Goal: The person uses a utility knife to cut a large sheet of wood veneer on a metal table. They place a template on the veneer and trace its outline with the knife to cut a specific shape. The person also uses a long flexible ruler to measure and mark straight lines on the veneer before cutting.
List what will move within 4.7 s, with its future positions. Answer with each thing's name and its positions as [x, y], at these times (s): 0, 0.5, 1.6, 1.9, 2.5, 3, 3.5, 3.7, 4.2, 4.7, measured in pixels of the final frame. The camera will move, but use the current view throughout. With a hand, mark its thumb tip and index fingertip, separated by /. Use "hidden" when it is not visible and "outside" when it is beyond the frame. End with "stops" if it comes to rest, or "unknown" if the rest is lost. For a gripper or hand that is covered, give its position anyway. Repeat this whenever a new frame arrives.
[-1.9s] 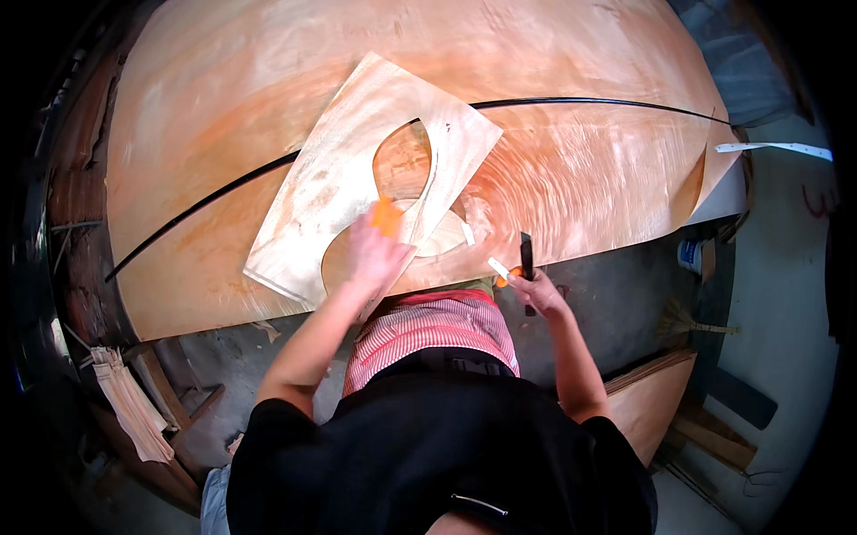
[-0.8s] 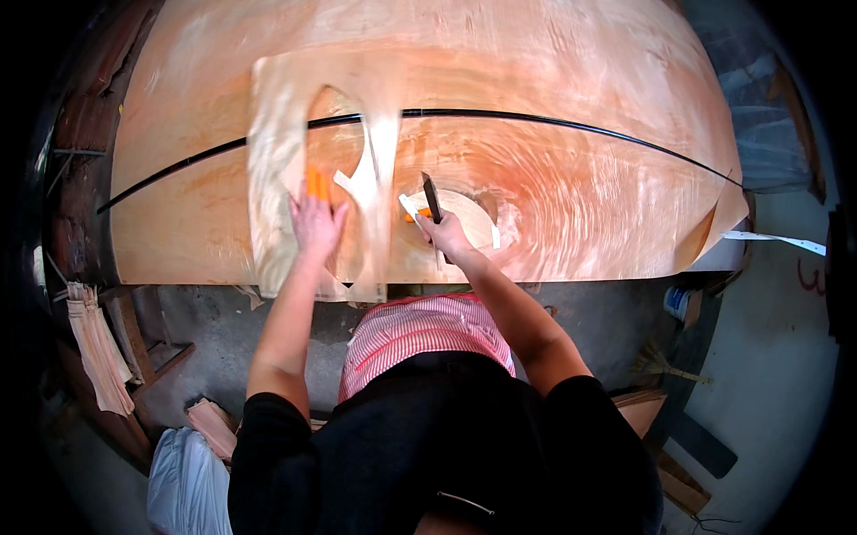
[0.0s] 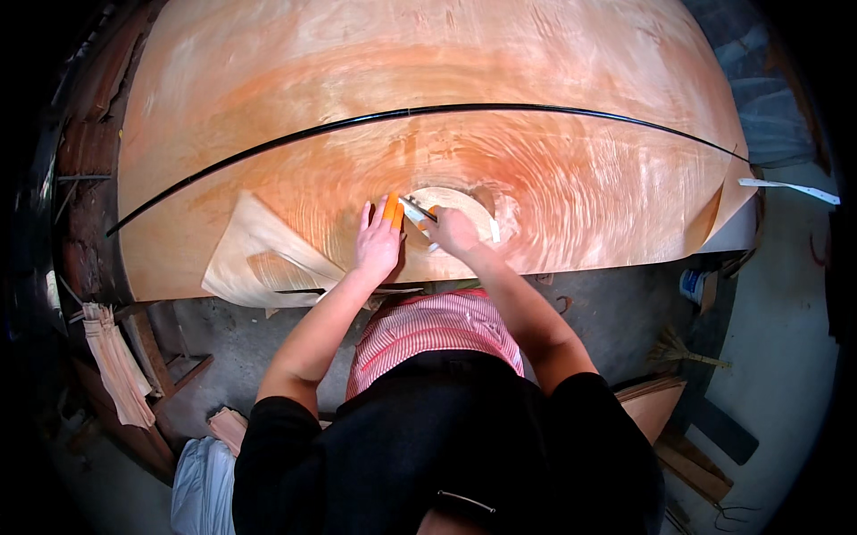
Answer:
black utility knife: [423, 213] [471, 194] [484, 255] [515, 299] [498, 308] [541, 285] [579, 264] [583, 260] [588, 251] [341, 184]
long black rod with green cap: [428, 110] [428, 110] [428, 110] [428, 110] [428, 110] [428, 110] [428, 110] [428, 110] [428, 110] [331, 187]
large veneer sheet with taped patch: [428, 80] [428, 80] [428, 80] [428, 80] [449, 79] [446, 80] [374, 73] [373, 71] [369, 55] [338, 52]
short white tape strip: [412, 211] [457, 197] [478, 266] [503, 297] [516, 286] [526, 277] [567, 251] [567, 247] [578, 241] [324, 180]
left hand: [403, 235]/[398, 209] [437, 215]/[443, 196] [443, 278]/[452, 257] [419, 270]/[428, 258] [414, 251]/[413, 238] [327, 280]/[343, 285] [319, 272]/[328, 277] [322, 276]/[333, 283] [337, 306]/[356, 307] [257, 289]/[277, 283]
right hand: [428, 222]/[436, 220] [455, 201]/[453, 209] [486, 273]/[487, 276] [511, 304]/[514, 302] [513, 311]/[513, 308] [530, 284]/[529, 287] [572, 253]/[570, 257] [575, 248]/[573, 250] [577, 240]/[573, 239] [333, 184]/[331, 187]

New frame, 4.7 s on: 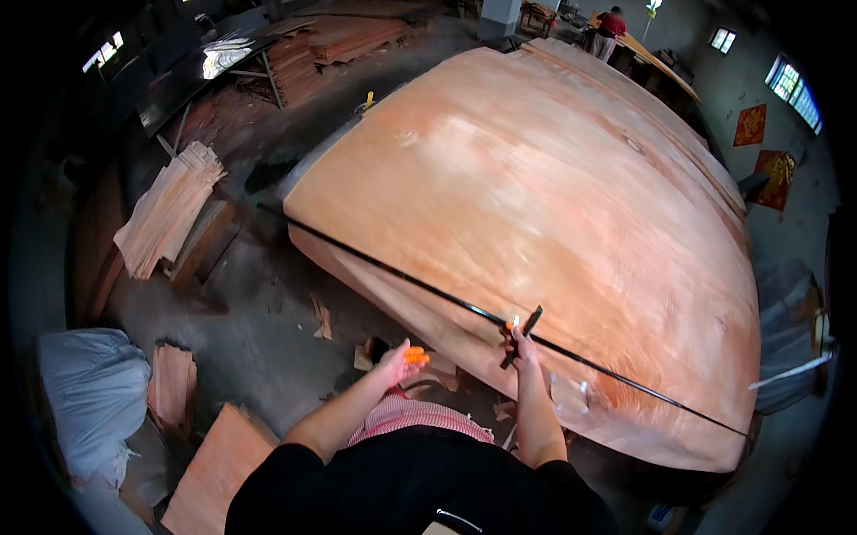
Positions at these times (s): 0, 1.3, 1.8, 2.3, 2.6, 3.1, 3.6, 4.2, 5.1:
black utility knife: [524, 334] [400, 198] [335, 202] [325, 223] [316, 241] [268, 248] [364, 110] [448, 82] [463, 83]
long black rod with green cap: [522, 332] [497, 169] [497, 169] [497, 169] [497, 169] [497, 169] [460, 168] [476, 128] [475, 124]
large veneer sheet with taped patch: [542, 241] [542, 241] [542, 241] [542, 241] [542, 241] [542, 241] [542, 241] [542, 241] [497, 78]
short white tape strip: [516, 322] [381, 176] [318, 174] [308, 187] [305, 191] hidden hidden hidden hidden
left hand: [407, 340]/[421, 351] [269, 228]/[274, 231] [286, 201]/[291, 205] [296, 206]/[308, 203] [285, 223]/[309, 218] [343, 154]/[356, 135] [351, 118]/[356, 120] [355, 105]/[357, 108] [348, 103]/[353, 109]
right hand: [521, 330]/[514, 330] [392, 197]/[387, 201] [326, 199]/[329, 202] [312, 223]/[319, 227] [305, 238]/[311, 243] [273, 241]/[278, 243] [364, 114]/[368, 107] [447, 85]/[452, 79] [462, 87]/[469, 81]

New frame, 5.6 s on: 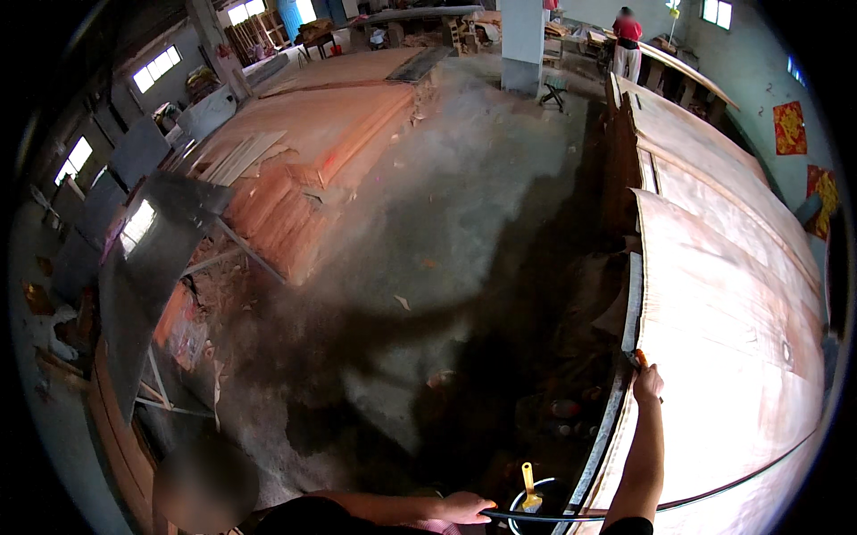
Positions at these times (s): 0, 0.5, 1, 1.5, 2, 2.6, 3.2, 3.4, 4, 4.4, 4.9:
black utility knife: [637, 364] [633, 367] [669, 370] [713, 450] outside outside outside outside hidden hidden hidden
long black rod with green cap: [690, 500] [684, 501] [693, 500] [707, 525] outside hidden hidden hidden hidden hidden hidden
large veneer sheet with taped patch: [723, 381] [723, 385] [735, 388] [710, 449] [703, 531] outside outside outside hidden hidden hidden
left hand: [489, 520]/[493, 512] [489, 521]/[495, 511] [492, 516]/[495, 506] [491, 529]/[492, 520] outside outside outside outside outside outside outside
right hand: [637, 374]/[643, 364] [627, 377]/[651, 352] [667, 375]/[669, 381] [717, 444]/[719, 441] outside outside outside outside outside unknown

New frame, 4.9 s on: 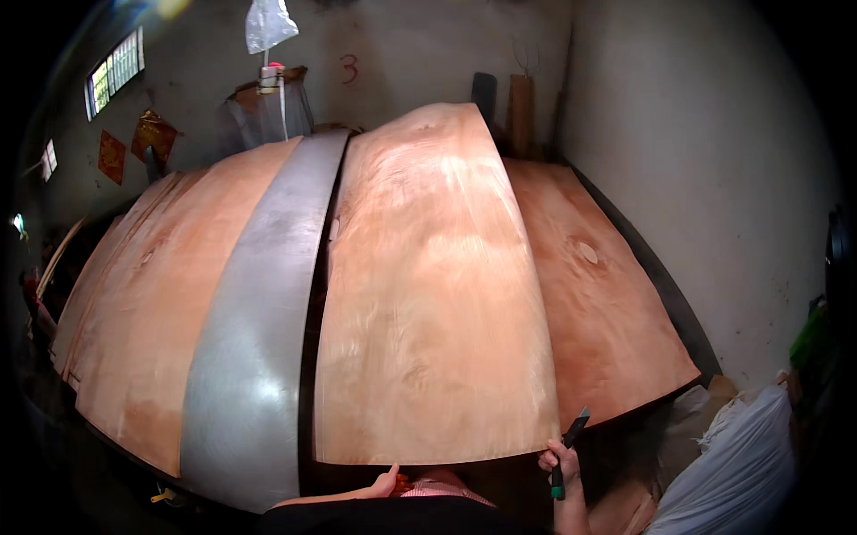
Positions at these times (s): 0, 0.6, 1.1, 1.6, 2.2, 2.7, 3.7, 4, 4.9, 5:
black utility knife: [573, 432] [665, 376] [698, 360] [701, 336] [700, 354] [690, 365] [692, 411] [680, 397] stops
long black rod with green cap: [556, 479] [661, 411] [698, 389] [705, 360] [705, 372] [694, 381] hidden hidden [687, 407] [686, 407]
large veneer sheet with taped patch: [431, 281] [550, 270] [616, 273] [623, 261] [616, 275] [597, 295] [583, 321] [585, 306] [581, 344] [579, 346]
left hand: [394, 464]/[407, 479] [462, 426]/[477, 419] [536, 416]/[539, 417] [563, 390]/[564, 389] [580, 413]/[577, 413] [580, 420]/[578, 421] [569, 459]/[564, 461] [575, 435]/[573, 434] [572, 442]/[572, 445] [571, 441]/[573, 444]
right hand: [550, 444]/[550, 447] [654, 383]/[657, 391] [689, 368]/[690, 370] [694, 342]/[696, 345] [694, 359]/[698, 361] [685, 369]/[687, 370] [688, 411]/[688, 410] [676, 398]/[677, 398] [680, 394]/[683, 392] [679, 394]/[682, 392]

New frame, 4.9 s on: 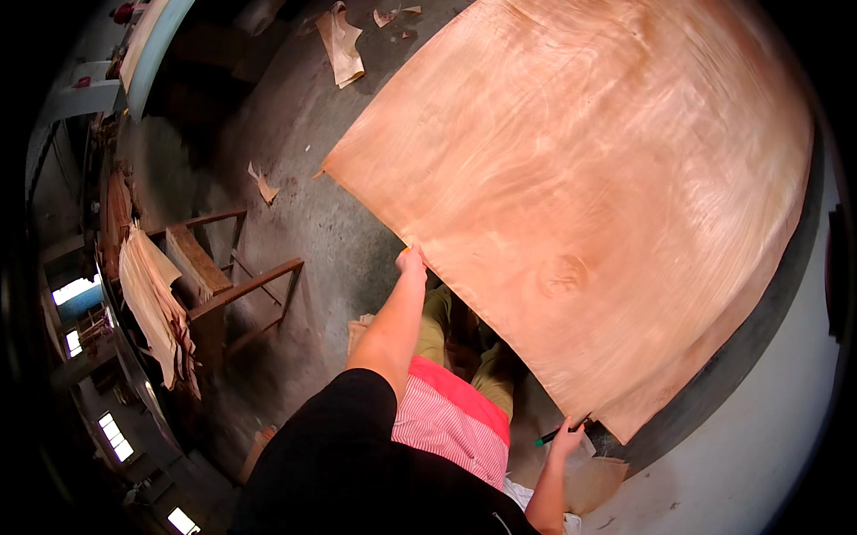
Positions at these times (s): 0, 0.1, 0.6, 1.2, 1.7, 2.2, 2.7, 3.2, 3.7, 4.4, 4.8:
black utility knife: [577, 424] [575, 421] [579, 413] [577, 404] [574, 405] [568, 417] hidden hidden hidden hidden [431, 404]
long black rod with green cap: [549, 436] [545, 434] [542, 423] [552, 413] [559, 414] [588, 424] [594, 486] [752, 396] [749, 290] [682, 444] [681, 87]
large veneer sheet with taped patch: [589, 160] [583, 158] [580, 156] [581, 202] [568, 216] [590, 195] [666, 214] [714, 196] [714, 152] outside outside
left hand: [417, 242]/[417, 247] [418, 241]/[418, 246] [425, 247]/[426, 251] [421, 246]/[418, 254] [416, 244]/[415, 252] [428, 243]/[433, 241] [434, 277]/[431, 273] [511, 324]/[509, 308] [382, 225]/[382, 216] [283, 266]/[287, 257] [256, 233]/[265, 223]
right hand: [572, 416]/[581, 420] [570, 414]/[578, 418] [571, 407]/[580, 412] [568, 398]/[573, 402] [565, 400]/[569, 406] [558, 411]/[560, 415] [529, 480]/[526, 485] [521, 482]/[518, 488] [507, 464]/[504, 466] [456, 469]/[452, 468] [423, 393]/[419, 400]

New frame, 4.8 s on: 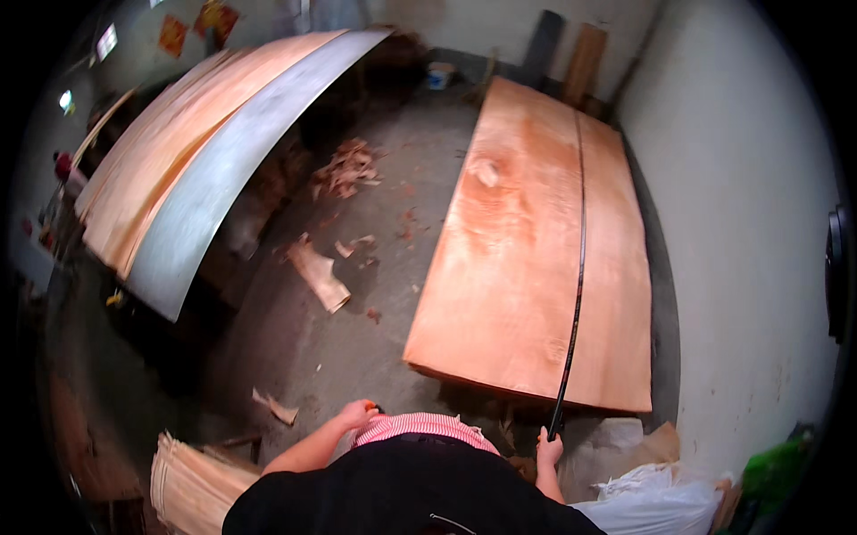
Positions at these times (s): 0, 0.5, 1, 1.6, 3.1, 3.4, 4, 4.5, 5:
black utility knife: [553, 431] [443, 292] [338, 196] [294, 185] [236, 172] [223, 172] [187, 207] [271, 163] [319, 133]
long black rod with green cap: [583, 254] [423, 154] [309, 120] [280, 101] [252, 101] [251, 118] [219, 132] stops
large veneer sheet with knot: [181, 134] [181, 134] [181, 134] [181, 134] [146, 176] [148, 172] [172, 148] [207, 114] [234, 96]
left hand: [377, 412]/[372, 407] [287, 367]/[284, 368] [234, 314]/[234, 318] [142, 268]/[137, 276] [123, 268]/[129, 271] [172, 284]/[180, 289] [171, 279]/[180, 279] [187, 217]/[204, 217] [226, 167]/[243, 170]
right hand: [545, 429]/[545, 438] [430, 292]/[430, 305] [330, 201]/[332, 212] [289, 194]/[290, 201] [232, 179]/[232, 185] [219, 177]/[217, 187] [185, 209]/[185, 215] [268, 163]/[270, 169] [318, 133]/[320, 137]

